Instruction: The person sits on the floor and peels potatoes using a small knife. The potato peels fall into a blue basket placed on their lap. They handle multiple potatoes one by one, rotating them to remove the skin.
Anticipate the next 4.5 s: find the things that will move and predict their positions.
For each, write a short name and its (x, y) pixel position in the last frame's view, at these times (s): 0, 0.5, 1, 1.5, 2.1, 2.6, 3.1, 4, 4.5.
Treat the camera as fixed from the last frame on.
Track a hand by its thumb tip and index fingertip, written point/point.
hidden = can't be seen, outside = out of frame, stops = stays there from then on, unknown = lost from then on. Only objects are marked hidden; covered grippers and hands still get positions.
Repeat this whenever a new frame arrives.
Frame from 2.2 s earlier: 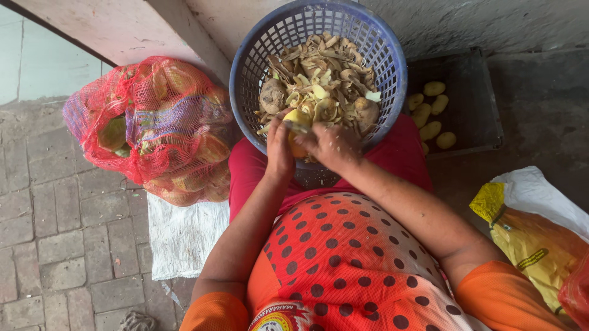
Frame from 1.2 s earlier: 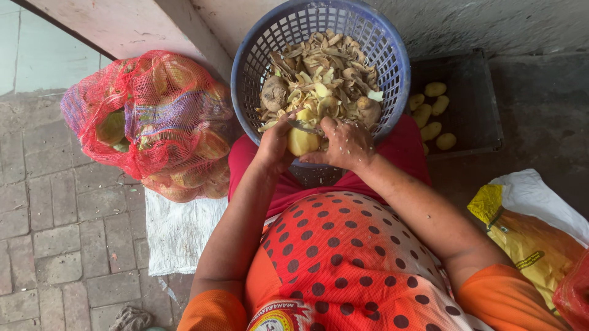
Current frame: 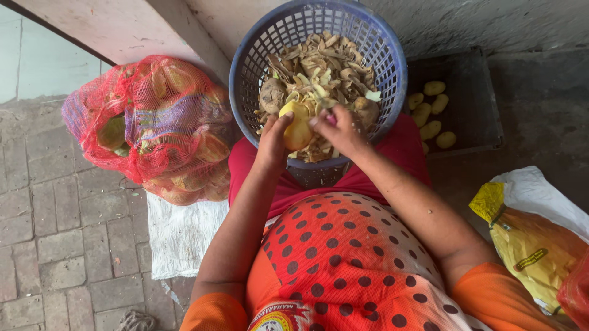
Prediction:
pink-handled peeler knife: (328, 112) (345, 108) (325, 107) (317, 116) (310, 122) (302, 128) (301, 136) (309, 123) (304, 130)
left hand: (287, 114)/(292, 113) (268, 111)/(285, 106) (278, 113)/(297, 110) (292, 119)/(304, 117) (283, 114)/(297, 110) (274, 117)/(293, 109) (270, 118)/(288, 108) (284, 118)/(297, 114) (280, 115)/(299, 113)
right hand: (314, 121)/(320, 119) (344, 107)/(327, 117) (326, 119)/(323, 108) (308, 161)/(322, 106) (299, 158)/(319, 123) (294, 145)/(314, 123) (293, 138)/(311, 134) (300, 154)/(314, 113) (294, 156)/(316, 125)

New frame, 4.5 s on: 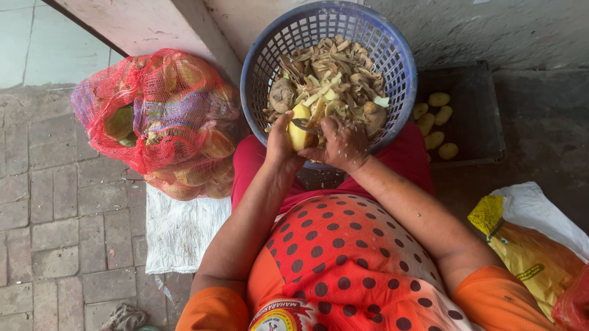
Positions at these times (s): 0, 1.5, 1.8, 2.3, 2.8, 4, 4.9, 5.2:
pink-handled peeler knife: (311, 129) (313, 142) (325, 121) (321, 113) (312, 135) (326, 116) (320, 132) (318, 131)
peeled yellow potato: (301, 128) (306, 121) (288, 123) (307, 137) (301, 134) (298, 132) (308, 141) (308, 141)
left hand: (287, 113)/(306, 112) (292, 118)/(309, 113) (268, 107)/(291, 105) (299, 117)/(316, 117) (290, 116)/(309, 116) (287, 113)/(303, 113) (297, 123)/(312, 119) (298, 119)/(313, 120)
right hand: (300, 154)/(323, 125) (306, 144)/(328, 131) (320, 131)/(315, 118) (315, 160)/(326, 107) (308, 147)/(324, 131) (320, 125)/(322, 110) (312, 159)/(327, 126) (308, 163)/(332, 132)

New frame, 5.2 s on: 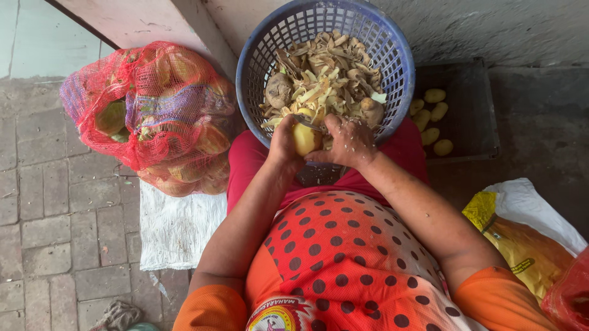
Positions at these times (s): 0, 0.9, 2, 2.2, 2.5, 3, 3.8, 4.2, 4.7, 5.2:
pink-handled peeler knife: (317, 127) (318, 127) (323, 112) (327, 108) (323, 110) (317, 124) (324, 114) (324, 109) (316, 123) (310, 145)
peeled yellow potato: (306, 137) (307, 131) (294, 123) (301, 129) (303, 132) (299, 135) (293, 124) (301, 130) (299, 127) (296, 122)
left hand: (296, 114)/(312, 116) (295, 109)/(313, 110) (282, 106)/(293, 94) (293, 112)/(309, 103) (301, 116)/(316, 110) (293, 114)/(307, 107) (283, 107)/(303, 105) (296, 119)/(310, 110) (294, 115)/(306, 111) (285, 111)/(304, 109)
right hand: (306, 159)/(331, 128) (307, 153)/(327, 125) (319, 124)/(319, 106) (319, 145)/(327, 102) (315, 152)/(325, 110) (309, 148)/(325, 121) (320, 125)/(318, 106) (314, 150)/(325, 106) (310, 145)/(324, 114) (302, 151)/(324, 137)

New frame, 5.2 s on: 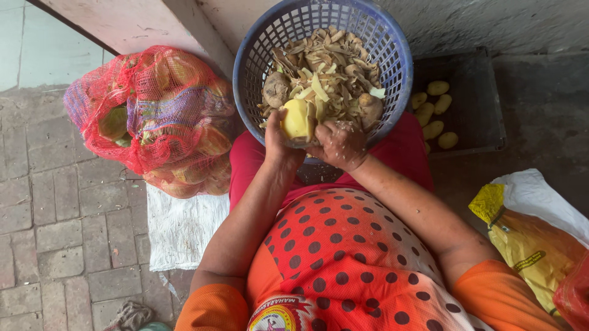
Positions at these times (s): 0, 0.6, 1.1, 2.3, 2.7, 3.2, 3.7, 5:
pink-handled peeler knife: (308, 143) (322, 109) (318, 112) (412, 129) (475, 142) (421, 136) (436, 132) (350, 119)
peeled yellow potato: (296, 120) (303, 129) (300, 127) (399, 125) (429, 113) stops
left hand: (282, 111)/(301, 107) (296, 117)/(308, 108) (290, 116)/(296, 106) (334, 136)/(346, 121) (315, 128)/(320, 122) (293, 62)/(295, 57) (300, 79)/(286, 75) (309, 147)/(289, 97)
right hand: (300, 150)/(322, 135) (313, 148)/(323, 98) (304, 153)/(326, 115) (411, 126)/(389, 127) (475, 126)/(462, 128) (425, 136)/(405, 132) (442, 132)/(421, 128) (329, 134)/(325, 115)

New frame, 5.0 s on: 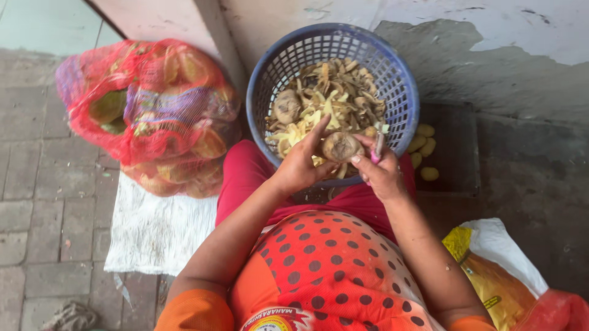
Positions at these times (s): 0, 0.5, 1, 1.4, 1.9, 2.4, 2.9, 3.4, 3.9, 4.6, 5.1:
pink-handled peeler knife: (378, 147) (375, 149) (405, 173) (417, 190) (424, 193) (413, 188) (421, 188) (431, 188) (381, 177) (378, 185) (368, 184)
oval tan potato: hidden hidden hidden hidden hidden hidden hidden (351, 121) (341, 171) (356, 174) (360, 182)
left hand: (335, 167)/(327, 115) (336, 170)/(334, 133) (306, 92)/(304, 86) (343, 78)/(337, 80) (352, 74)/(354, 80) (354, 89)/(347, 88) (502, 137)/(488, 168) (333, 101)/(354, 110) (325, 161)/(338, 151) (348, 198)/(346, 157) (362, 211)/(354, 161)
right hand: (355, 158)/(353, 138) (354, 158)/(353, 142) (389, 174)/(382, 167) (401, 189)/(392, 182) (411, 195)/(403, 190) (399, 191)/(391, 187) (452, 219)/(448, 211) (425, 201)/(425, 181) (365, 186)/(368, 163) (385, 173)/(367, 168) (373, 179)/(358, 182)

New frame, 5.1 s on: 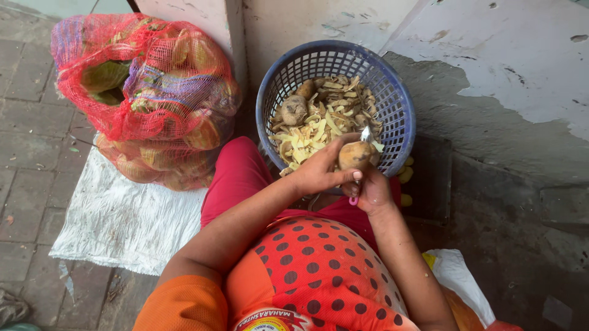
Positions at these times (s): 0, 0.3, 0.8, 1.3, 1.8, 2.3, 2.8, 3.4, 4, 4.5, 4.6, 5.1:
pink-handled peeler knife: (361, 164) (374, 155) (358, 139) (342, 151) (354, 134) (352, 130) (348, 137) (353, 133) (352, 136) (352, 136) (356, 140) (359, 138)
oval tan potato: (357, 157) (347, 156) (347, 152) (337, 144) (337, 145) (335, 136) (332, 139) (325, 138) (337, 142) (334, 143) (335, 143) (343, 144)
left hand: (359, 178)/(356, 134) (355, 181)/(343, 136) (338, 169)/(339, 133) (335, 162)/(326, 130) (335, 163)/(329, 128) (336, 156)/(321, 122) (338, 157)/(326, 121) (327, 158)/(324, 128) (340, 166)/(338, 128) (340, 163)/(331, 127) (342, 165)/(333, 129) (341, 164)/(339, 126)
right hand: (367, 158)/(352, 161) (369, 150)/(360, 147) (335, 167)/(365, 143) (330, 155)/(353, 149) (333, 160)/(353, 138) (332, 149)/(346, 139) (335, 148)/(350, 132) (341, 149)/(342, 129) (341, 152)/(350, 138) (344, 155)/(348, 144) (339, 152)/(348, 147) (360, 143)/(349, 139)

